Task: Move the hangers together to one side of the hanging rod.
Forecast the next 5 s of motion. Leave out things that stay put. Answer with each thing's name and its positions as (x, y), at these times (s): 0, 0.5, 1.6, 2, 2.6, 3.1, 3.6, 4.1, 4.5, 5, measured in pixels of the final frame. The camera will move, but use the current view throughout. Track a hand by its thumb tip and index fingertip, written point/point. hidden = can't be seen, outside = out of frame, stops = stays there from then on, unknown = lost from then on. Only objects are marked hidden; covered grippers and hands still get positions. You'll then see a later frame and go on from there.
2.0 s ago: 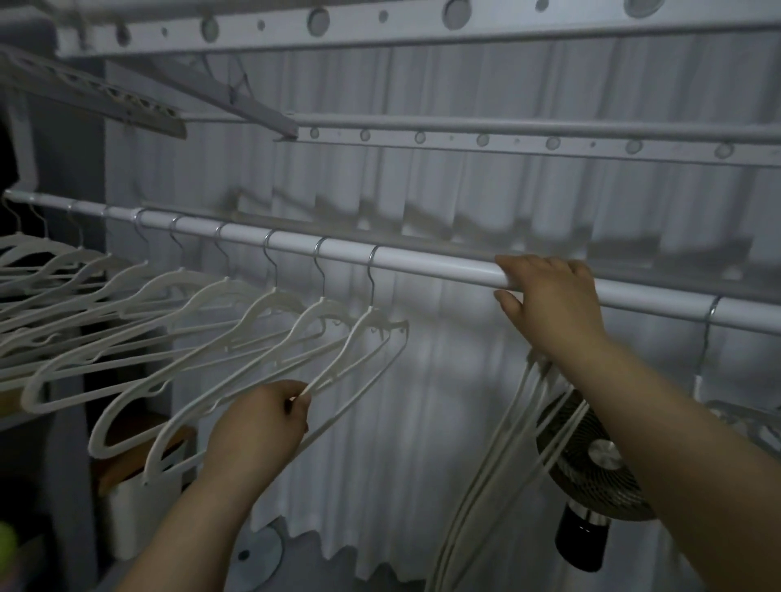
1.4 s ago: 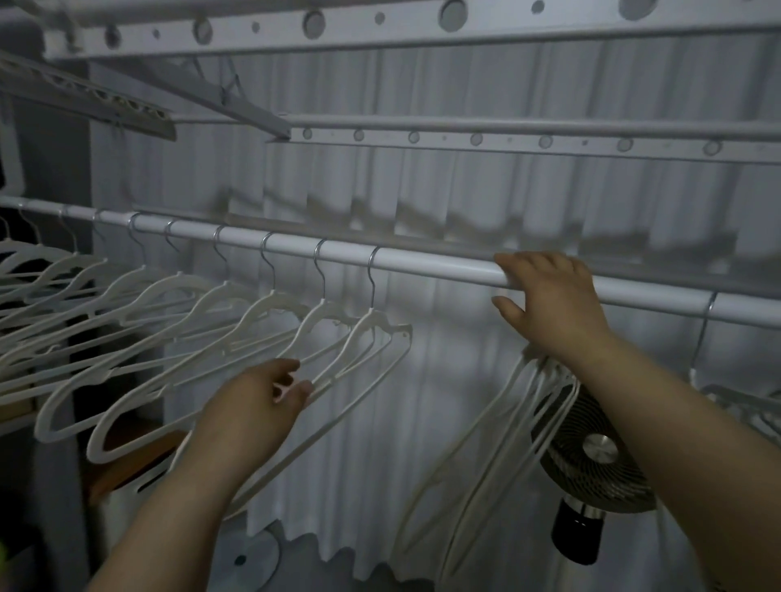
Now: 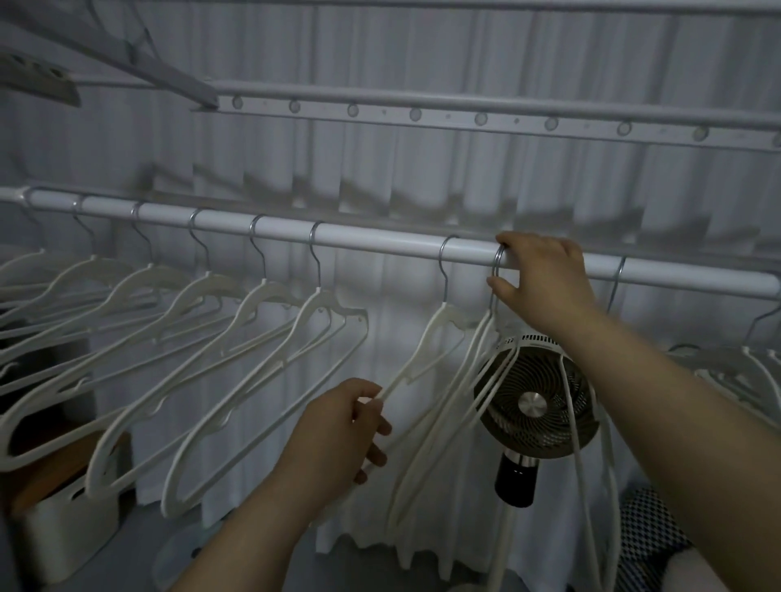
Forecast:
white hanger with metal hook: (397, 391) (338, 380) (337, 382) (306, 384) stops
white hanger with metal hook: (449, 409) (449, 409) (449, 409) (449, 409) (455, 411) (392, 392) (373, 387) (379, 386) (386, 377) (381, 400)
white hanger with metal hook: (459, 413) (459, 413) (459, 413) (459, 413) (474, 412) (459, 399) (476, 404) (486, 410) (487, 410) (480, 408)
left hand: (378, 392)/(395, 396) (305, 383)/(323, 365) (311, 382)/(319, 361) (405, 374)/(420, 368) (454, 402)/(469, 411) (375, 390)/(387, 385) (354, 387)/(368, 382) (355, 380)/(364, 373) (419, 343)/(413, 330) (487, 411)/(483, 384)
right hand: (487, 273)/(494, 233) (483, 273)/(492, 234) (490, 274)/(499, 228) (523, 278)/(540, 245) (475, 319)/(491, 295) (460, 325)/(475, 297) (458, 328)/(477, 299) (465, 310)/(486, 291) (520, 250)/(534, 239) (524, 271)/(535, 236)

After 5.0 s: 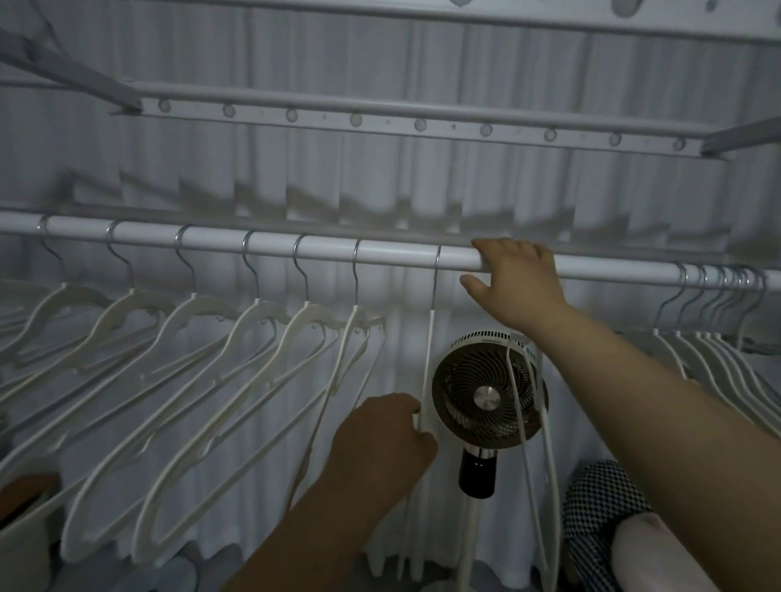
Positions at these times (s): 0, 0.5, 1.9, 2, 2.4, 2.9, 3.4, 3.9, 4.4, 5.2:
white hanger with metal hook: (189, 403) (189, 403) (216, 384) (213, 384) (229, 366) (186, 398) stops
white hanger with metal hook: (246, 409) (246, 409) (246, 409) (246, 409) (246, 409) (266, 389) (281, 401) (295, 392) (294, 389) (248, 402)
white hanger with metal hook: (338, 397) (338, 397) (338, 397) (338, 397) (338, 397) (338, 397) (338, 397) (338, 397) (338, 397) (376, 408)
left hand: (432, 411)/(428, 384) (405, 400)/(410, 380) (166, 395)/(167, 421) (164, 398)/(164, 424) (219, 367)/(217, 336) (312, 412)/(294, 350) (270, 483)/(269, 463) (287, 426)/(298, 397) (353, 457)/(329, 411) (370, 409)/(368, 365)
right hand: (461, 271)/(470, 237) (456, 272)/(466, 235) (405, 278)/(416, 240) (405, 279)/(418, 239) (398, 280)/(414, 238) (400, 278)/(417, 232) (418, 279)/(423, 230) (423, 280)/(429, 225) (428, 281)/(438, 228) (421, 271)/(424, 231)

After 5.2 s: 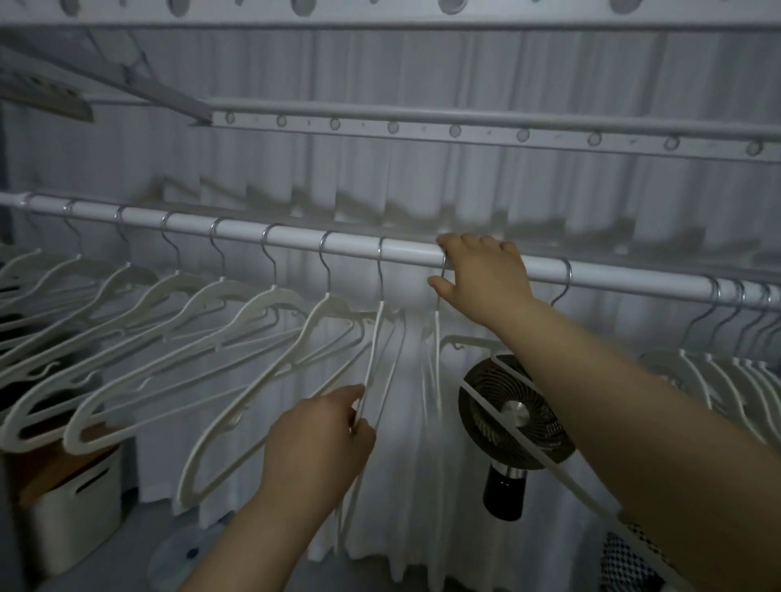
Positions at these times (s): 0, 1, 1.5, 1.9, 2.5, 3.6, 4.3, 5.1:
white hanger with metal hook: (369, 397) (364, 392) (335, 384) (344, 396) stops
white hanger with metal hook: (561, 421) (561, 421) (561, 421) (561, 421) (534, 428) (503, 428) (732, 470) (732, 470)
white hanger with metal hook: hidden hidden hidden hidden hidden hidden outside (756, 475)
left hand: (358, 396)/(365, 356) (335, 393)/(343, 362) (303, 374)/(315, 359) (436, 375)/(439, 366) (576, 460)/(524, 427) (483, 421)/(465, 416) outside/(730, 431) (647, 423)/(616, 406)
right hand: (426, 271)/(436, 233) (439, 277)/(455, 243) (448, 279)/(468, 225) (640, 305)/(664, 261) (678, 306)/(668, 251) (659, 310)/(653, 256) outside (729, 339)/(703, 276)

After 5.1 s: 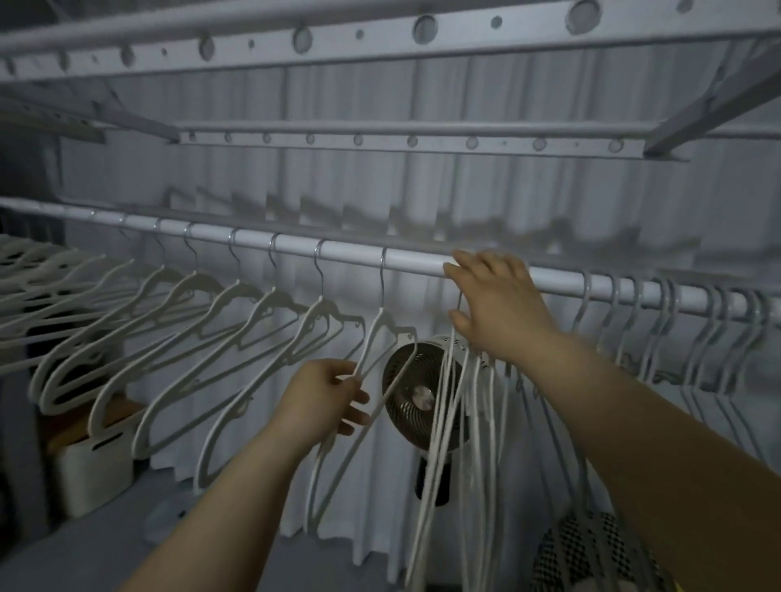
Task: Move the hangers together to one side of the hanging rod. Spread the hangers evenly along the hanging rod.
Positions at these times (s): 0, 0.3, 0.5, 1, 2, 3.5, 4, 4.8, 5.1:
white hanger with metal hook: (360, 397) (336, 387) (341, 389) (355, 394) (314, 390) stops
white hanger with metal hook: hidden hidden hidden hidden (424, 411) (418, 401) (391, 412) stops
white hanger with metal hook: hidden hidden hidden hidden (479, 437) (479, 437) (450, 441) (440, 440) (481, 451)
white hanger with metal hook: hidden hidden hidden hidden hidden (494, 456) (494, 456) (494, 456) (520, 469)
white hanger with metal hook: hidden hidden hidden hidden hidden (506, 455) (506, 455) (541, 475) (650, 505)
single gray hanger: hidden hidden hidden hidden hidden (569, 467) (572, 465) (565, 488) (653, 516)
left hand: (358, 370)/(361, 362) (324, 364)/(329, 349) (324, 365)/(330, 350) (347, 371)/(350, 353) (431, 398)/(434, 367) (505, 407)/(479, 358) (464, 426)/(476, 426) (451, 417)/(469, 403) (491, 427)/(513, 418)
right hand: (443, 307)/(438, 255) (440, 307)/(436, 256) (442, 309)/(438, 256) (487, 293)/(486, 246) (499, 300)/(494, 252) (511, 296)/(519, 241) (512, 356)/(521, 342) (524, 400)/(519, 414) (608, 426)/(603, 436)

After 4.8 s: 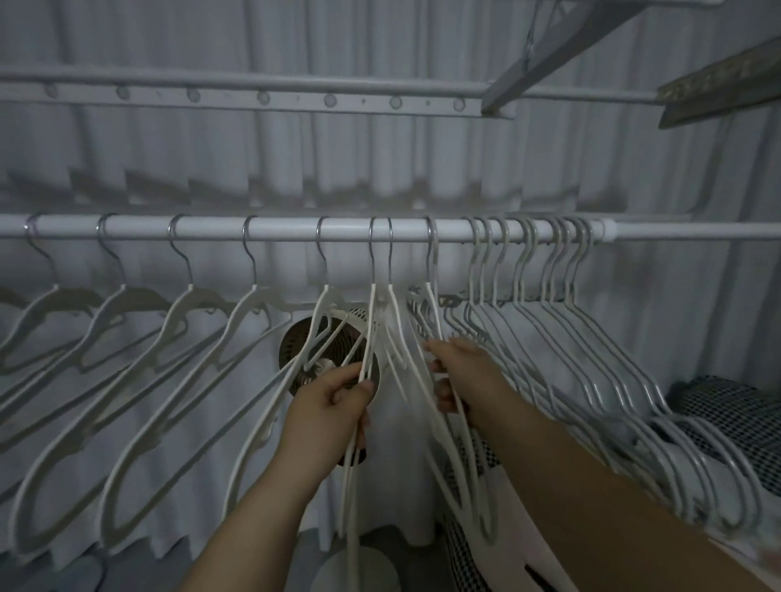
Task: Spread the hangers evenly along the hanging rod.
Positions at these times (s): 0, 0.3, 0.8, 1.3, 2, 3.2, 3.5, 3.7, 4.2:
white hanger with metal hook: (359, 397) (398, 394) (475, 393) (494, 384) (395, 381) stops
white hanger with metal hook: (421, 397) (436, 396) (536, 396) (535, 388) (504, 371) (536, 388) (517, 388) (489, 388) (453, 385)
white hanger with metal hook: (451, 397) (528, 392) (615, 393) (571, 388) (525, 368) (583, 389) (569, 383) (555, 385) (550, 382)
single gray hanger: (467, 403) (526, 402) (588, 401) (539, 394) (507, 376) (552, 395) (539, 390) (529, 390) (524, 389)
left hand: (365, 373)/(378, 356) (403, 371)/(420, 357) (466, 370)/(486, 372) (481, 362)/(505, 362) (383, 368)/(386, 351) (546, 372)/(499, 360) (511, 389)/(532, 409) (481, 388)/(494, 410) (459, 384)/(445, 346)
right hand: (423, 340)/(422, 354) (489, 344)/(487, 353) (548, 341)/(542, 353) (492, 367)/(483, 343) (487, 362)/(471, 348) (512, 350)/(511, 359) (497, 360)/(515, 358) (495, 360)/(506, 359) (503, 360)/(507, 363)

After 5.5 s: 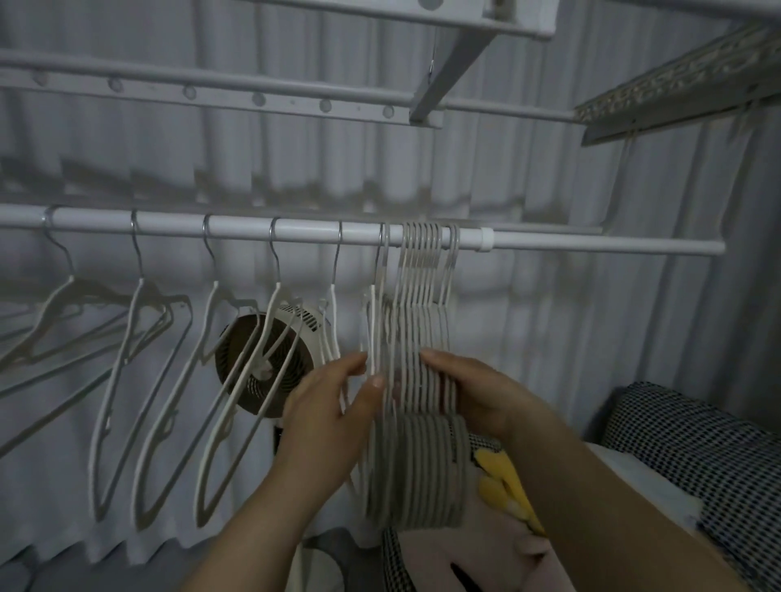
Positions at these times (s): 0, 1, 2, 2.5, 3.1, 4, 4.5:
white hanger with metal hook: (338, 378) (338, 378) (338, 378) (338, 378) (338, 378) (338, 378) (322, 365)
white hanger with metal hook: (372, 391) (360, 379) (387, 374) (398, 373) (403, 382) (362, 384) (383, 383)
single gray hanger: (381, 409) (381, 409) (381, 409) (381, 409) (381, 409) (383, 385) (400, 387)
bunch of gray hangers: (421, 391) (444, 391) (565, 369) (606, 369) (618, 384) (587, 369) (587, 369)
left hand: (374, 369)/(367, 341) (352, 394)/(357, 365) (403, 353)/(386, 334) (392, 376)/(393, 348) (410, 378)/(405, 352) (361, 380)/(376, 355) (345, 352)/(348, 359)
right hand: (411, 353)/(391, 364) (418, 370)/(414, 367) (516, 357)/(515, 351) (596, 367)/(544, 355) (582, 355)/(576, 359) (373, 348)/(379, 341) (380, 351)/(399, 365)

